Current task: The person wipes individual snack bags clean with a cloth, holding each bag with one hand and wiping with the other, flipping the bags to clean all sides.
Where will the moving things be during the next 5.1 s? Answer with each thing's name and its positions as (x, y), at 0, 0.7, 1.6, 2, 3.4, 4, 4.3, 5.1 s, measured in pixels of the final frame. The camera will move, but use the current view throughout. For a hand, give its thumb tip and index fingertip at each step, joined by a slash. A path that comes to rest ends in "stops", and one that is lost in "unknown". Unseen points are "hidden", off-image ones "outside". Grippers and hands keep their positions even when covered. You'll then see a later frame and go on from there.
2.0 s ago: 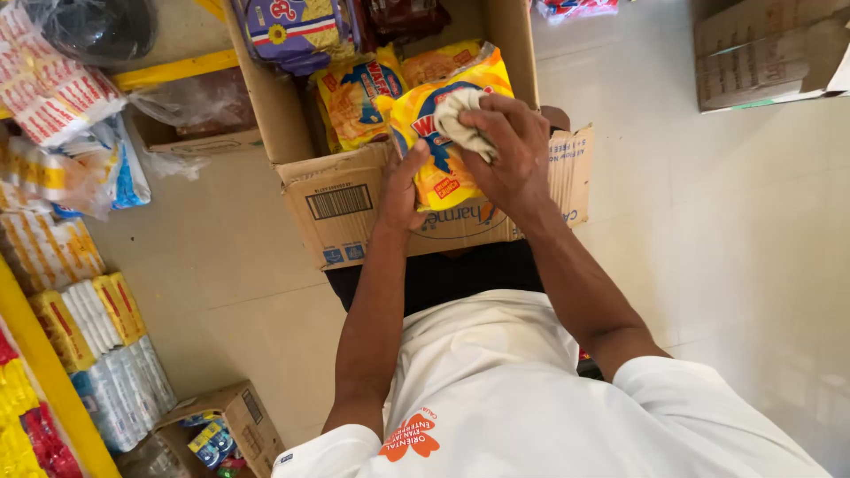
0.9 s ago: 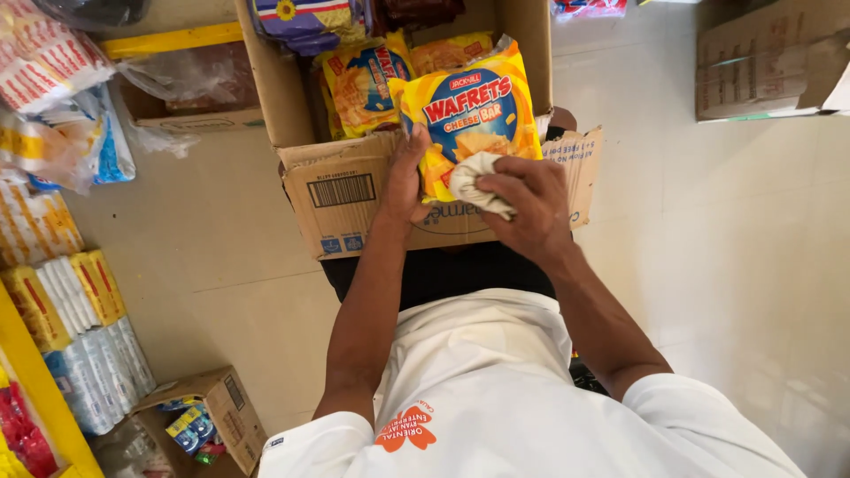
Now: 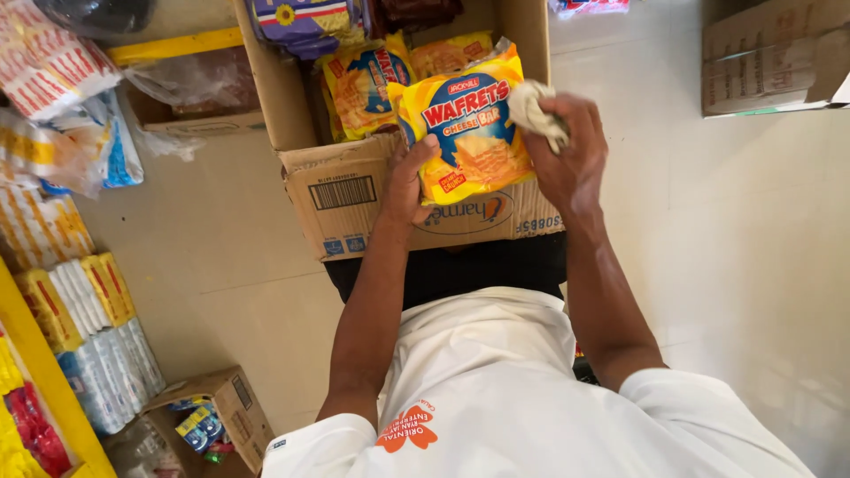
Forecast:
crumpled off-white cloth: (534, 112) (549, 83) (551, 102) (539, 167) (455, 211) (489, 199) (450, 212) (479, 98)
left hand: (432, 141)/(437, 117) (427, 149)/(442, 124) (432, 151)/(437, 121) (427, 139)/(436, 116) (412, 131)/(449, 113) (408, 130)/(438, 106) (409, 131)/(438, 111) (439, 164)/(442, 132)
right hand: (528, 124)/(546, 105) (544, 89)/(548, 73) (545, 113)/(549, 97) (536, 186)/(550, 161) (473, 232)/(464, 215) (483, 207)/(494, 206) (468, 221)/(457, 219) (478, 115)/(489, 92)

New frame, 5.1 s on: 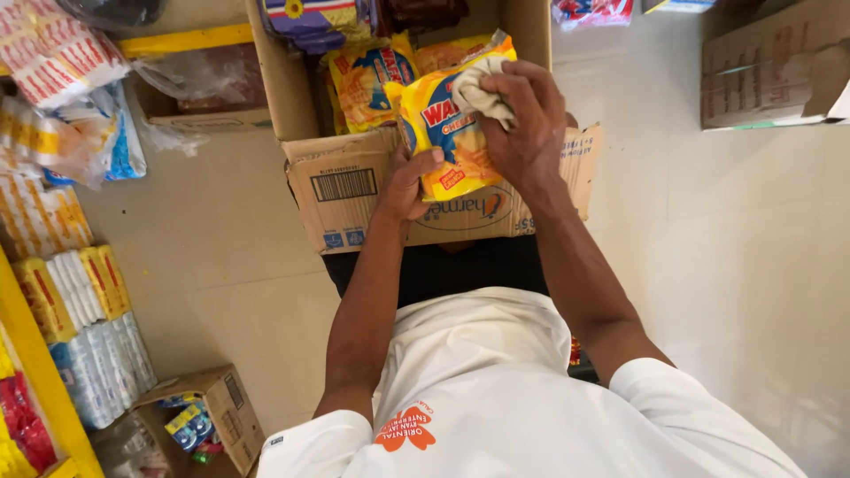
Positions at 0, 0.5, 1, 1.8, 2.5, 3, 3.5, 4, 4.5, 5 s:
crumpled off-white cloth: (479, 89) (494, 54) (413, 115) (457, 134) (472, 110) (458, 166) (442, 104) (475, 169) (490, 81) (514, 135)
left hand: (440, 155)/(444, 125) (445, 165)/(447, 130) (439, 160)/(443, 132) (435, 151)/(443, 125) (431, 140)/(443, 121) (418, 134)/(441, 117) (417, 135)/(432, 123) (435, 148)/(440, 128) (442, 154)/(441, 124) (443, 155)/(443, 123)
right hand: (479, 106)/(490, 83) (499, 75)/(506, 45) (440, 141)/(416, 116) (465, 160)/(463, 134) (478, 136)/(479, 108) (470, 196)/(463, 164) (451, 130)/(445, 97) (483, 196)/(479, 166) (491, 104)/(500, 74) (522, 151)/(523, 126)

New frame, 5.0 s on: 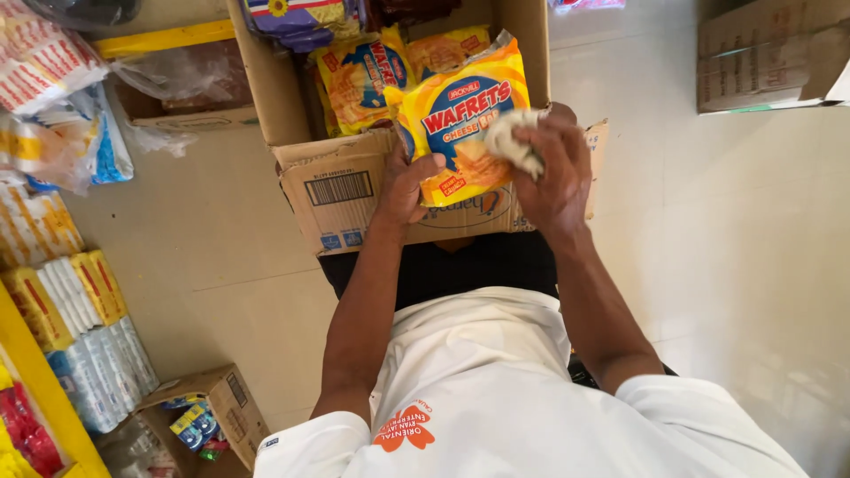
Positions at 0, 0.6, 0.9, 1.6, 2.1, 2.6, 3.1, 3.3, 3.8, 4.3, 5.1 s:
crumpled off-white cloth: (511, 139) (507, 135) (499, 180) (509, 159) (502, 158) (503, 161) (468, 178) (455, 149) (428, 121) (447, 161) (520, 126)
left hand: (438, 160)/(438, 126) (433, 155)/(435, 122) (433, 151)/(436, 119) (421, 151)/(433, 124) (424, 176)/(424, 123) (406, 186)/(426, 133) (419, 162)/(445, 128) (417, 162)/(433, 120) (374, 137)/(440, 121) (384, 144)/(442, 129) (422, 150)/(439, 121)
right hand: (521, 155)/(521, 131) (506, 154)/(517, 131) (496, 195)/(506, 175) (507, 173)/(518, 151) (499, 177)/(510, 149) (497, 180)/(509, 156) (481, 200)/(474, 179) (471, 178)/(456, 149) (451, 143)/(433, 119) (471, 185)/(449, 164) (529, 145)/(529, 119)

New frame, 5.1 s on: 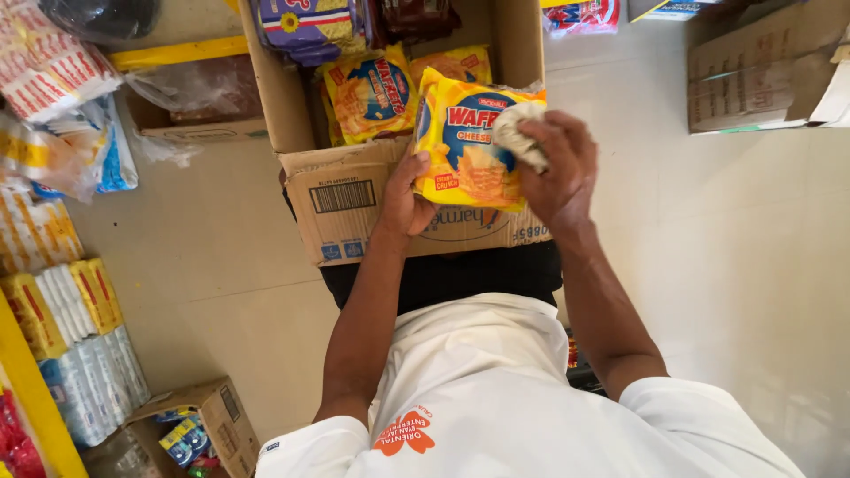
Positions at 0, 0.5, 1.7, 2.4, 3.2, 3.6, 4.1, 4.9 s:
crumpled off-white cloth: (518, 133) (516, 139) (507, 142) (512, 133) (453, 157) (516, 156) (448, 157) (432, 149)
left hand: (424, 156)/(441, 129) (425, 159)/(442, 134) (426, 159)/(442, 131) (425, 158)/(442, 131) (421, 162)/(437, 135) (425, 158)/(439, 130) (408, 146)/(441, 138) (404, 147)/(439, 139)
right hand: (526, 152)/(526, 126) (526, 161)/(526, 134) (518, 169)/(517, 140) (520, 156)/(522, 128) (463, 183)/(459, 155) (526, 178)/(526, 154) (459, 182)/(451, 157) (444, 174)/(437, 145)

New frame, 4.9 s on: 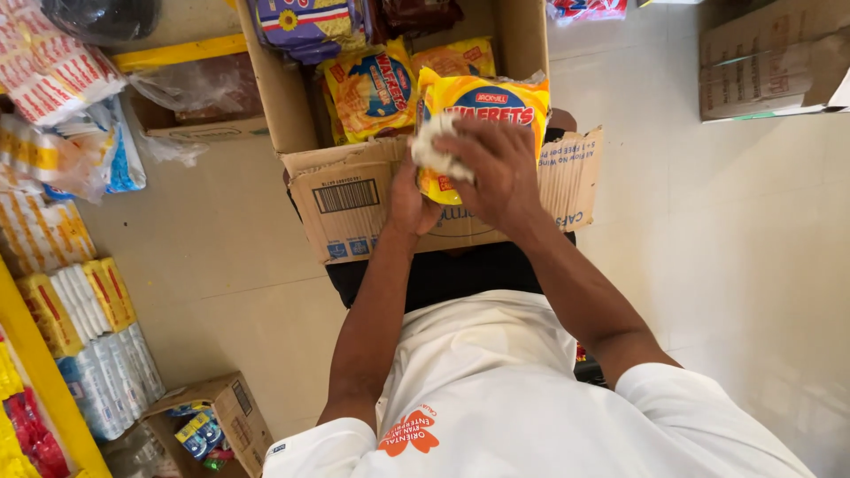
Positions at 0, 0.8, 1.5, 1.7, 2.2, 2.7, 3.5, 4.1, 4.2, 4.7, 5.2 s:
crumpled off-white cloth: (437, 146) (476, 137) (512, 126) (486, 143) (522, 132) (449, 172) (449, 197) (541, 138) (539, 119) (467, 112) (444, 107)
left hand: (408, 143)/(444, 134) (437, 160)/(444, 128) (438, 160)/(445, 128) (435, 160)/(442, 130) (438, 161)/(444, 130) (409, 142)/(453, 131) (412, 140)/(455, 133) (438, 153)/(443, 130) stops
right hand: (449, 171)/(442, 142) (480, 163)/(485, 133) (513, 141)/(520, 120) (477, 166)/(491, 140) (522, 141)/(532, 124) (460, 197)/(452, 170) (468, 216)/(454, 194) (534, 153)/(547, 136) (534, 129)/(547, 113) (476, 135)/(472, 108) (448, 127)/(448, 103)

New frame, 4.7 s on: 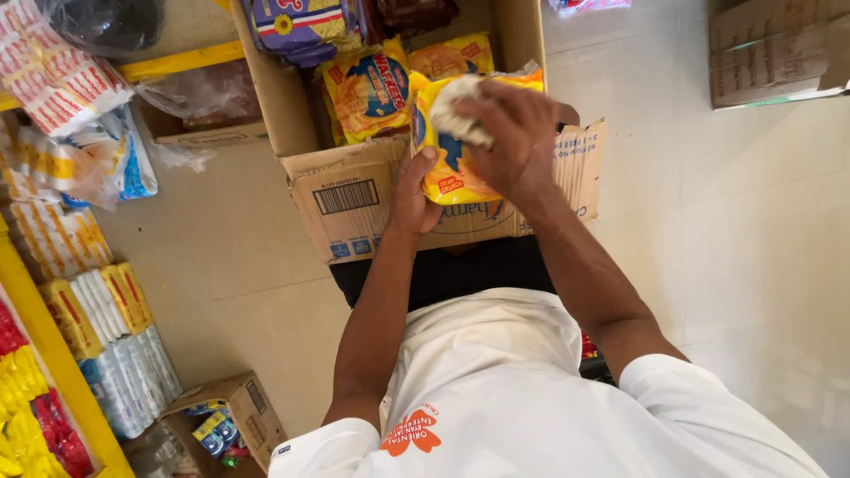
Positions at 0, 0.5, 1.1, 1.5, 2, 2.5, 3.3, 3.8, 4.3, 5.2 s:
crumpled off-white cloth: (457, 109) (434, 105) (516, 151) (492, 190) (447, 92) (458, 177) (495, 174) (513, 114) (510, 168) (504, 138)
left hand: (428, 150)/(438, 122) (427, 150)/(437, 123) (427, 149)/(438, 125) (425, 147)/(441, 123) (409, 141)/(438, 125) (409, 140)/(445, 127) (419, 141)/(441, 123) stops
right hand: (467, 132)/(461, 105) (439, 125)/(437, 101) (512, 167)/(525, 147) (485, 208)/(494, 188) (457, 120)/(454, 85) (471, 196)/(462, 174) (502, 196)/(500, 172) (510, 128)/(520, 107) (505, 182)/(516, 163) (512, 155)/(512, 133)

